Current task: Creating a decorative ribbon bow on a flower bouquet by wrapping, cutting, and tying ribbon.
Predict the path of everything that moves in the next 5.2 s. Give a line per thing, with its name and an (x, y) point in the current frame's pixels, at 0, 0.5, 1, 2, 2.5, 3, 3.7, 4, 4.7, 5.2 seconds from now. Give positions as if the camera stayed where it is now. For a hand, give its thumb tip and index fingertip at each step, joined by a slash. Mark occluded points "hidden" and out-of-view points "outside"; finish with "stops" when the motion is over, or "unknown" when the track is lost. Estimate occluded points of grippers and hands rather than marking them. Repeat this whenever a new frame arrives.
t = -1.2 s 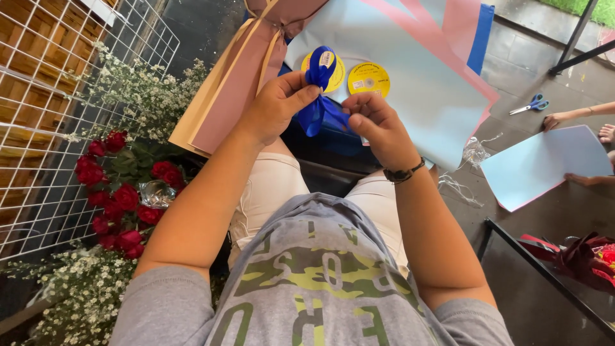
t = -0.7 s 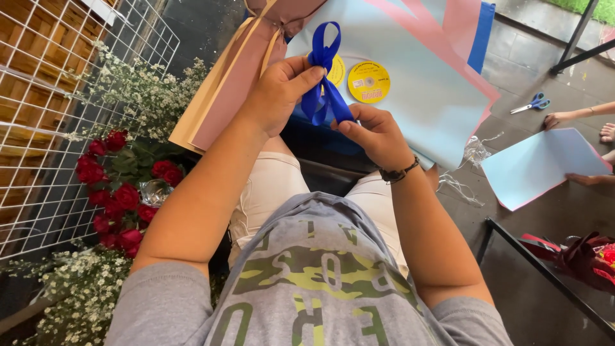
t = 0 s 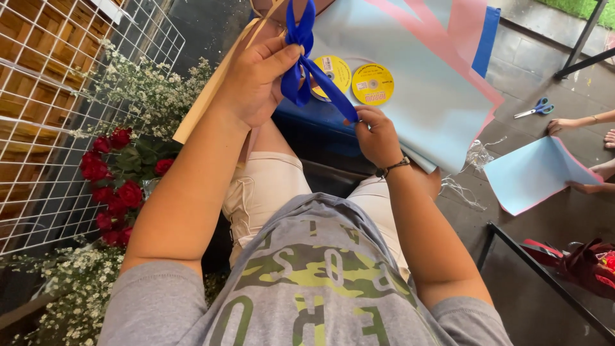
blue satin ribbon bow: (300, 56) (263, 42) (247, 29) (253, 16) (247, 9) (276, 48) (269, 23) (263, 22) (301, 69) (301, 73)
yellow spool of blue ribbon: (329, 77) (329, 77) (324, 65) (377, 79) stops
left hand: (299, 50)/(307, 44) (261, 38)/(273, 27) (241, 27)/(245, 30) outside/(251, 3) outside (266, 26)/(266, 29) (264, 14)/(266, 17) (258, 11)/(267, 14) (304, 57)/(303, 64) (309, 60)/(306, 69)
right hand: (358, 121)/(344, 122) (356, 118)/(354, 103) (331, 94)/(326, 74) (293, 70)/(295, 62) (342, 119)/(338, 123) (390, 119)/(379, 114) (331, 105)/(329, 111) (343, 118)/(344, 129) (335, 99)/(337, 103) (334, 96)/(332, 94)

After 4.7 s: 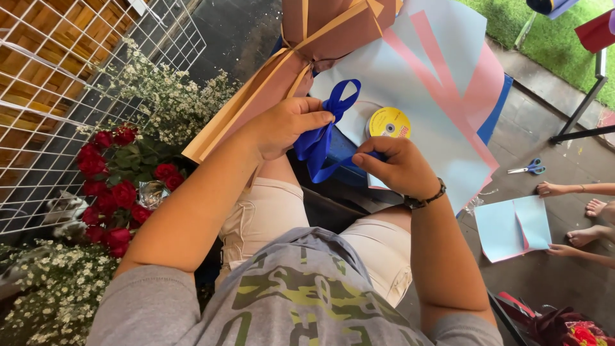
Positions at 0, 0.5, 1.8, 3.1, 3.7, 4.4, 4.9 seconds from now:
blue satin ribbon bow: (327, 123) (327, 129) (340, 130) (329, 94) (323, 93) (316, 108) (330, 123)
left hand: (333, 114)/(330, 119) (337, 120)/(332, 127) (346, 130)/(338, 137) (335, 89)/(333, 93) (325, 91)/(325, 96) (320, 102)/(321, 106) (336, 115)/(341, 116)
right hand: (355, 157)/(355, 160) (355, 154)/(352, 152) (347, 136)/(353, 136) (341, 175)/(338, 170) (369, 176)/(368, 178) (390, 168)/(394, 169) (358, 167)/(358, 164)

